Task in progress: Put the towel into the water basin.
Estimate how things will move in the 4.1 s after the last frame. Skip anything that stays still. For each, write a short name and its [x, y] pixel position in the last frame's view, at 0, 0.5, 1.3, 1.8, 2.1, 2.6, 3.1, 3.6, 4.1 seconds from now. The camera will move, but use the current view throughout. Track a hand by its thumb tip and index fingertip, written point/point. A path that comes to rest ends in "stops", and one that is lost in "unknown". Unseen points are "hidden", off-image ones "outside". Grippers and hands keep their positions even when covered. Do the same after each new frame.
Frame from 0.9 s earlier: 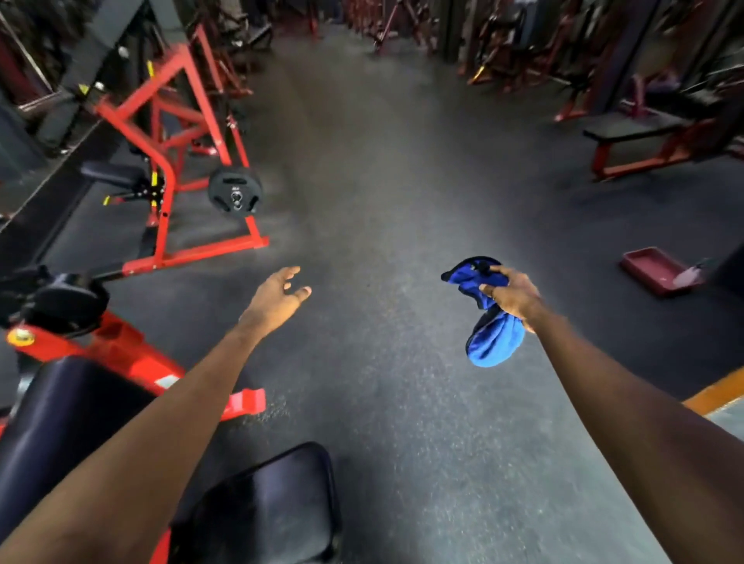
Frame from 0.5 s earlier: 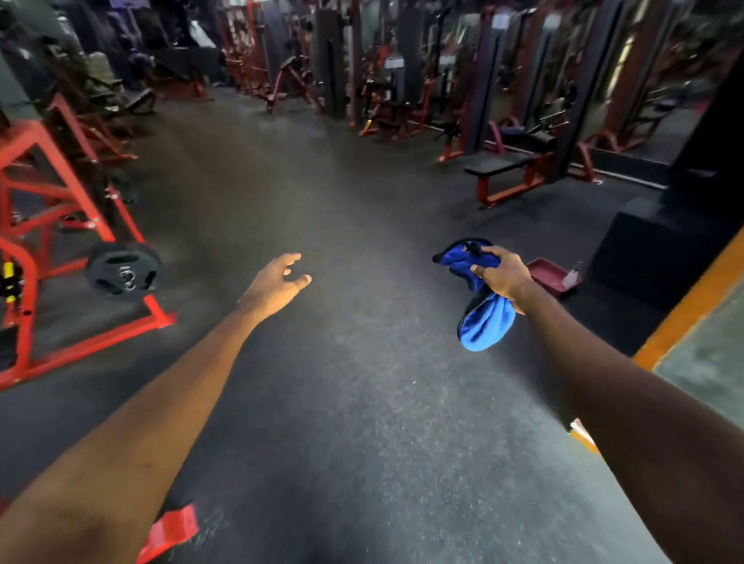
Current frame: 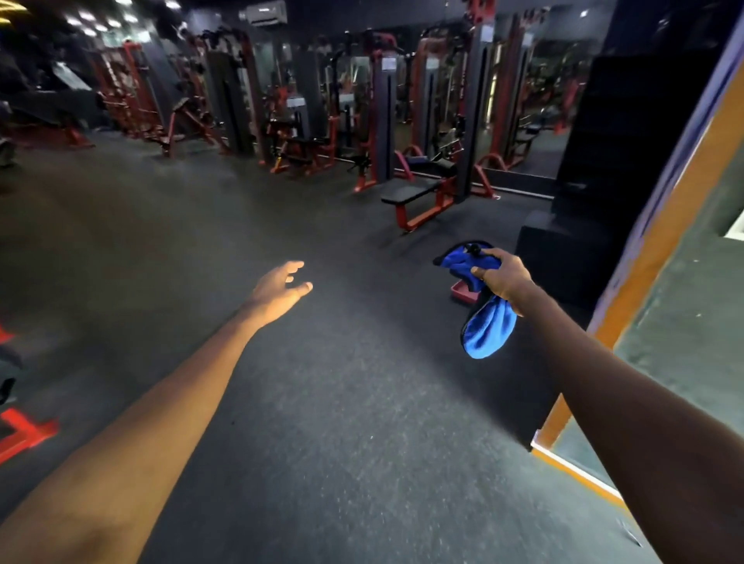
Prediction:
blue towel: [482, 300] [482, 270] [459, 214] [468, 182] [477, 174] [489, 189] [485, 226] [477, 270] [468, 281]
left hand: [311, 283]/[305, 263] [353, 223]/[355, 210] [378, 180]/[381, 173] [403, 154]/[406, 149] [421, 152]/[424, 147] [444, 169]/[446, 167] [456, 207]/[456, 208] [459, 252]/[459, 252] [454, 261]/[454, 261]
right hand: [472, 269]/[477, 253] [471, 239]/[481, 228] [453, 193]/[464, 188] [465, 165]/[475, 159] [476, 160]/[484, 156] [485, 179]/[492, 178] [484, 220]/[489, 221] [476, 267]/[481, 268] [469, 280]/[474, 280]

